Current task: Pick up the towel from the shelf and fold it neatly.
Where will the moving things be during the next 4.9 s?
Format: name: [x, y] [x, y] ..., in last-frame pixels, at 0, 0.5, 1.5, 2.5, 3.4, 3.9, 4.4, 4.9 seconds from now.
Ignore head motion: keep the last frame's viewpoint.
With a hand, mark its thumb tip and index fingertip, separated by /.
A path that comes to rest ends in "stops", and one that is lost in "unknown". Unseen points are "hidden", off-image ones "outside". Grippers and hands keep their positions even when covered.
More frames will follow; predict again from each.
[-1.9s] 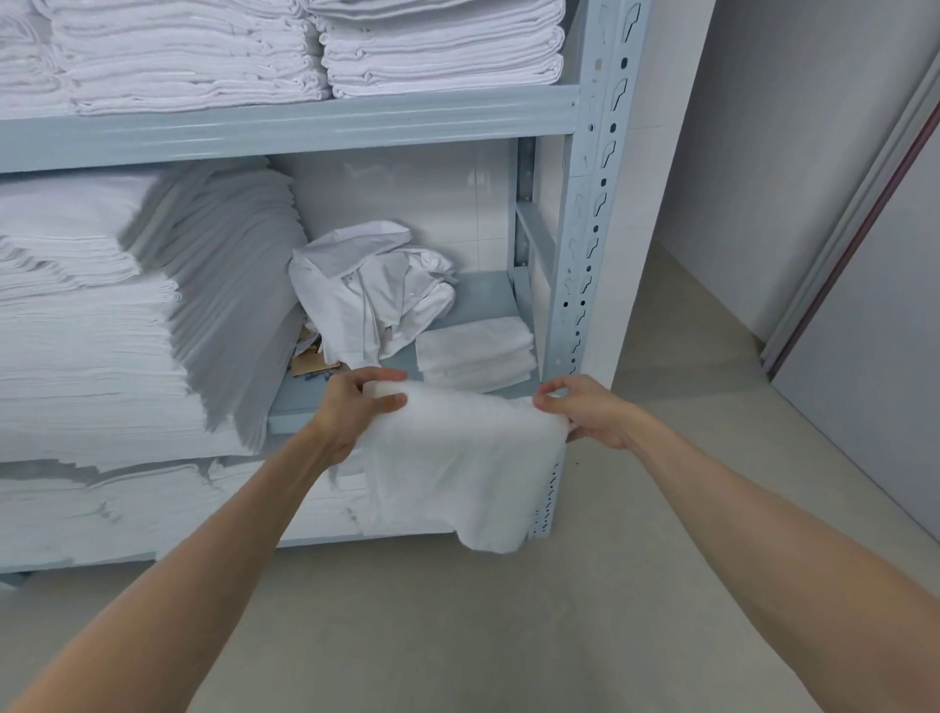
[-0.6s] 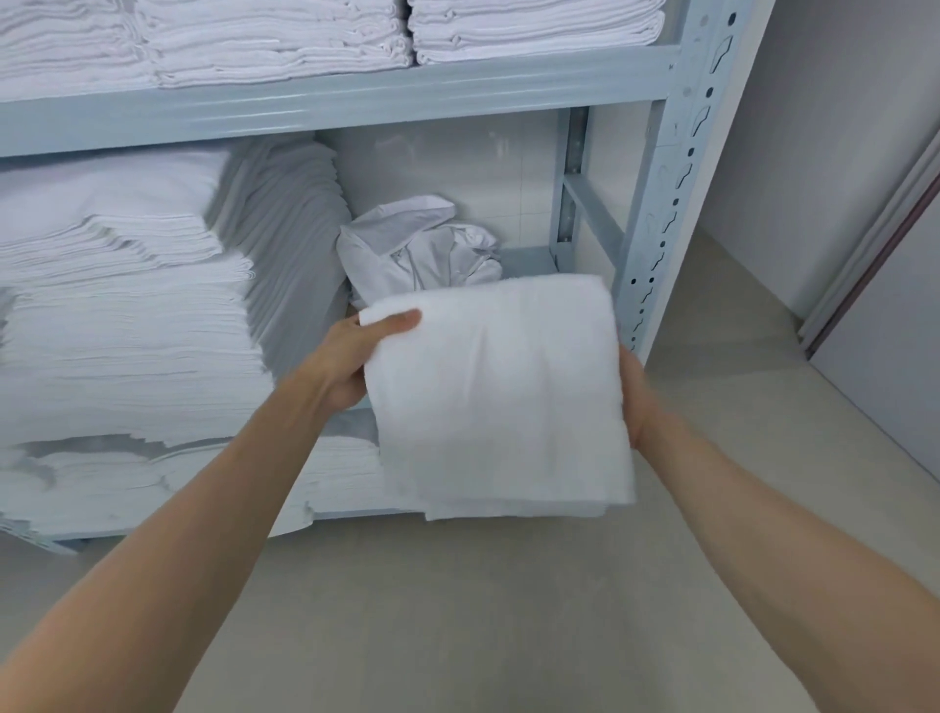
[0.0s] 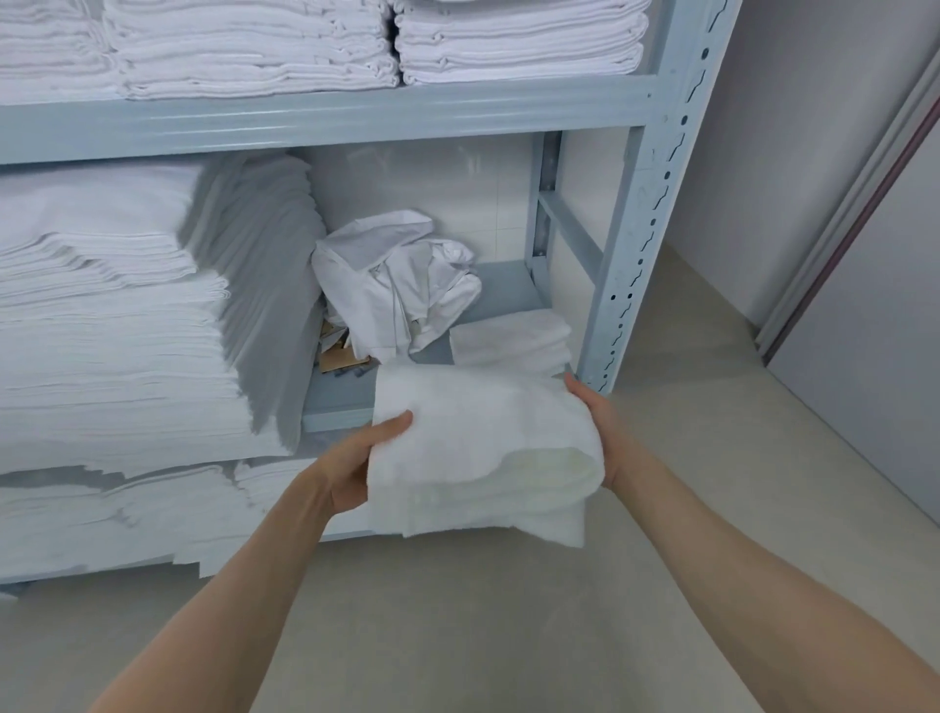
white towel: [485, 448] [465, 473] [404, 432] [508, 319] [508, 314] stops
left hand: [419, 420]/[436, 430] [412, 448]/[420, 435] [340, 417]/[361, 414] [457, 321]/[457, 330] [467, 321]/[452, 324] [500, 319]/[490, 307] [499, 302]/[484, 290] [475, 274]/[481, 269]
right hand: [557, 374]/[527, 389] [533, 456]/[522, 440] [504, 416]/[484, 414] [556, 323]/[555, 319] [552, 310]/[566, 292] [531, 310]/[538, 301] [534, 294]/[544, 281] [574, 261]/[565, 259]

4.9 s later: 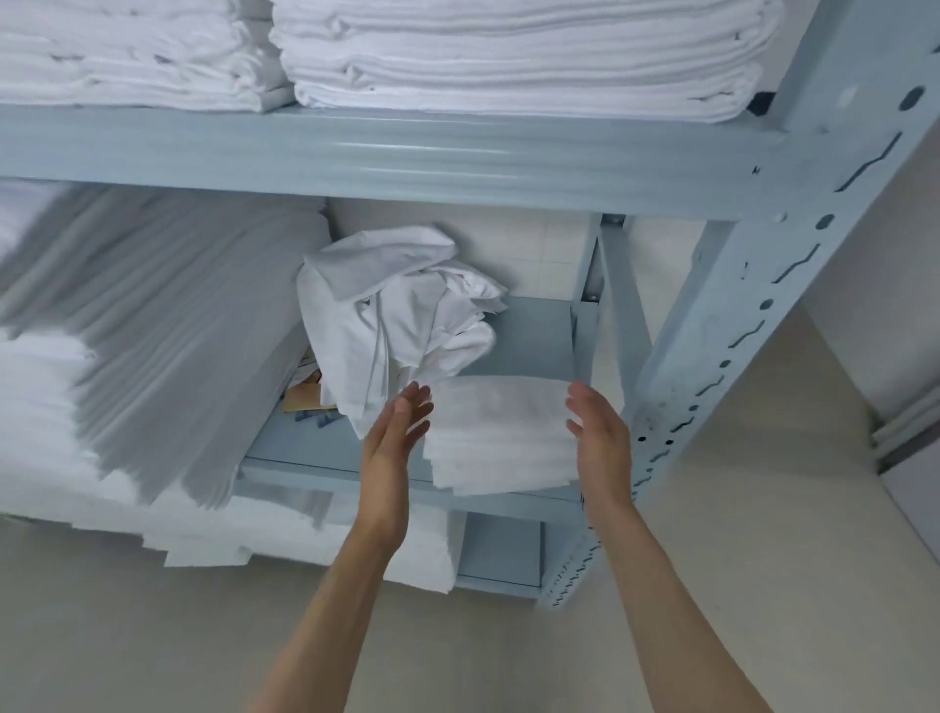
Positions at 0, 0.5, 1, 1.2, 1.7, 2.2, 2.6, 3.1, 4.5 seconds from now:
white towel: [499, 407] [499, 407] [499, 407] [499, 407] [499, 407] [499, 407] [499, 407] [508, 406] [482, 435]
stack of folded white towels: [499, 460] [499, 460] [499, 460] [499, 460] [499, 460] [499, 460] [499, 460] [507, 464] [472, 491]
left hand: [404, 402]/[424, 386] [253, 681]/[301, 620] outside outside outside [383, 538]/[422, 530] [421, 429]/[435, 428] [442, 400]/[429, 408] [430, 437]/[429, 452]
right hand: [578, 395]/[571, 380] [507, 668]/[492, 629] outside outside outside [572, 574]/[554, 560] [556, 430]/[586, 422] [560, 404]/[576, 413] [535, 444]/[528, 461]

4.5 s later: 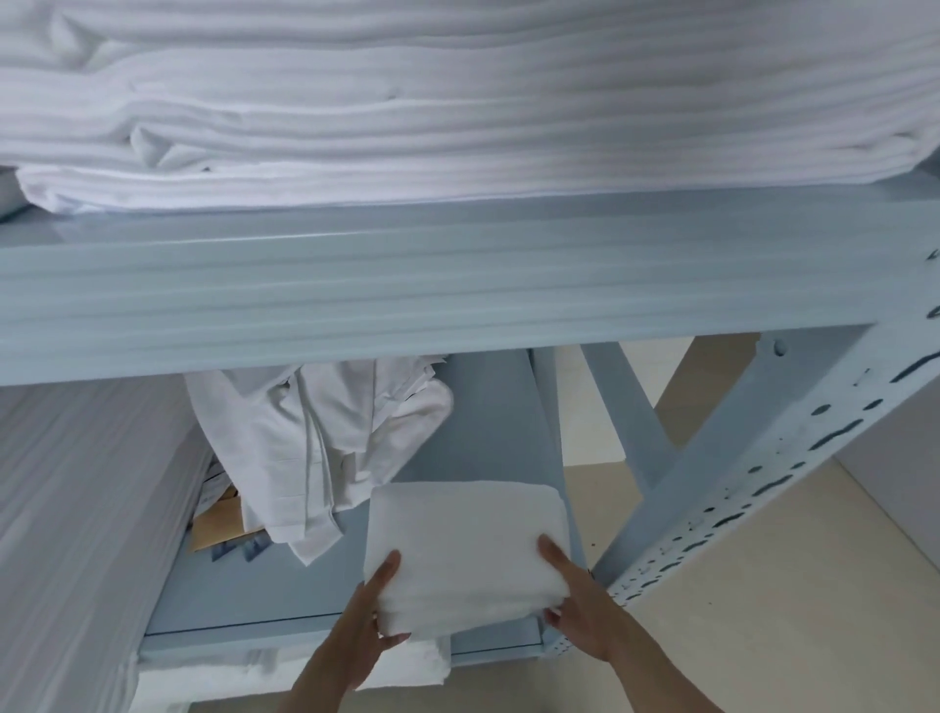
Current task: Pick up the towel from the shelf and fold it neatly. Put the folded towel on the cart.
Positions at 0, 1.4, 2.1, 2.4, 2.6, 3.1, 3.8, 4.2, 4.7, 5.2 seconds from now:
white towel: [467, 540] outside outside outside outside outside outside [895, 93] [834, 71] [794, 46]
stack of folded white towels: [467, 612] outside outside outside outside outside [935, 166] [879, 130] [825, 103] [785, 73]
left hand: [402, 560]/[402, 569] outside outside outside outside outside [925, 116]/[901, 130] [874, 90]/[858, 103] [816, 70]/[795, 87] [776, 43]/[766, 53]
right hand: [536, 544]/[526, 556] outside outside outside outside outside outside [937, 99]/[913, 113] [868, 71]/[851, 84] [823, 45]/[810, 57]

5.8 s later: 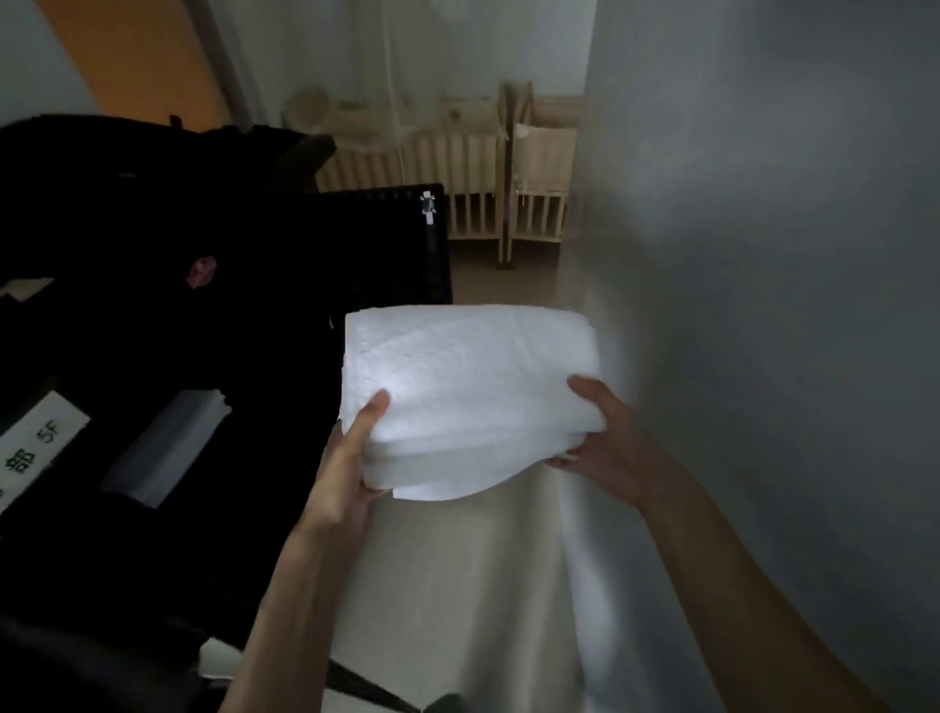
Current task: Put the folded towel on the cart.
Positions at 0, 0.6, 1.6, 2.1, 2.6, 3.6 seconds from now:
white towel: [473, 375] [363, 292] [250, 373] [231, 391] [188, 388] [131, 396]
stack of folded white towels: [464, 468] [381, 349] [291, 396] [267, 421] [223, 410] [176, 416]
left hand: [389, 395]/[391, 388] [311, 316]/[309, 330] [236, 405]/[233, 427] [210, 429]/[195, 449] [153, 428]/[153, 433] [103, 438]/[101, 457]
right hand: [562, 385]/[547, 384] [421, 284]/[417, 302] [283, 344]/[278, 358] [271, 362]/[262, 374] [218, 357]/[214, 372] [162, 373]/[169, 387]

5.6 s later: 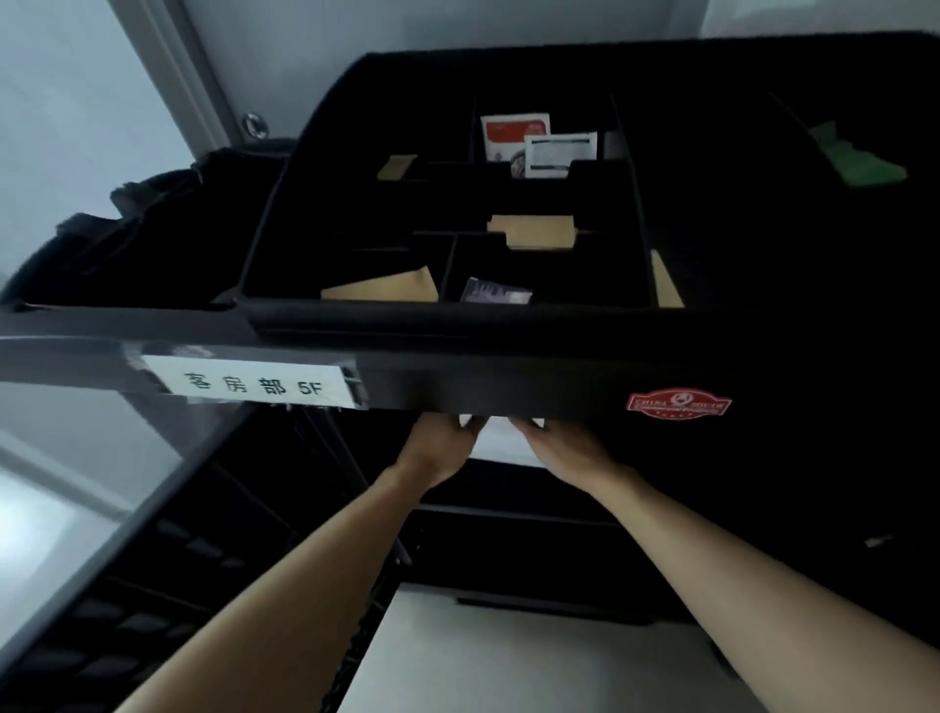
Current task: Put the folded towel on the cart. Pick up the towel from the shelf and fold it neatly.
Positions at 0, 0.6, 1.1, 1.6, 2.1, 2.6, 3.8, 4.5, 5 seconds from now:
left hand: [477, 412]/[469, 402] [140, 530]/[187, 491] outside outside outside outside outside outside outside
right hand: [507, 415]/[520, 401] [118, 526]/[166, 470] outside outside outside outside outside outside outside

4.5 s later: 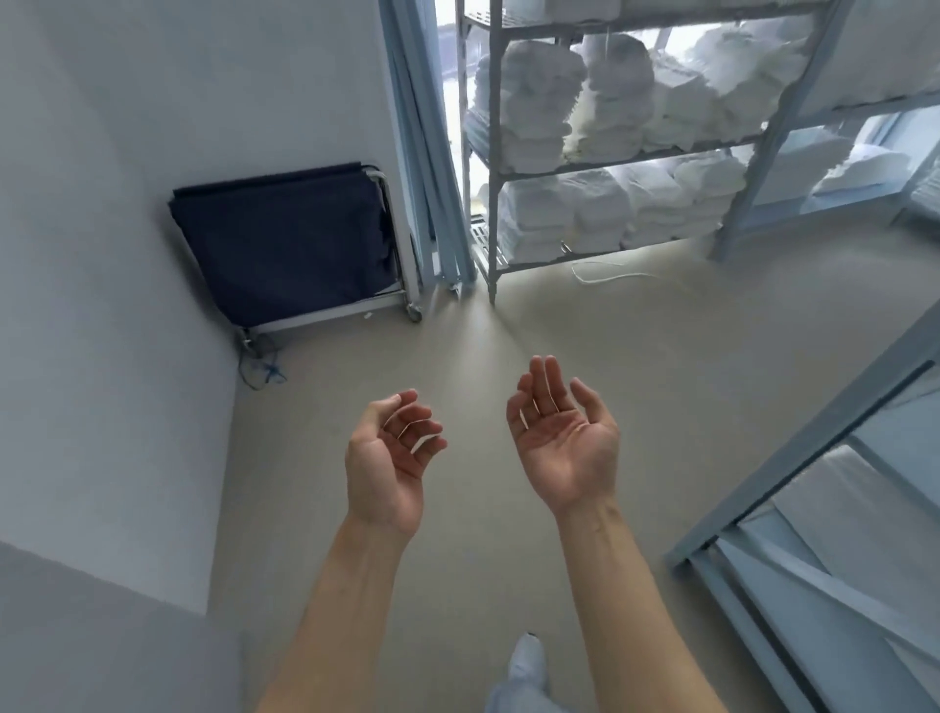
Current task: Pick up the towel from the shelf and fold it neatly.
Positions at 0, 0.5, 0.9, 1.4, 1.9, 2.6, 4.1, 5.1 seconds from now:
left hand: [402, 394]/[420, 391] [539, 225]/[552, 220] [613, 166]/[622, 162] [751, 128]/[759, 123] [890, 104]/[898, 100] outside outside outside
right hand: [561, 377]/[540, 358] [642, 232]/[628, 221] [686, 175]/[677, 168] [808, 152]/[805, 140] outside outside outside outside

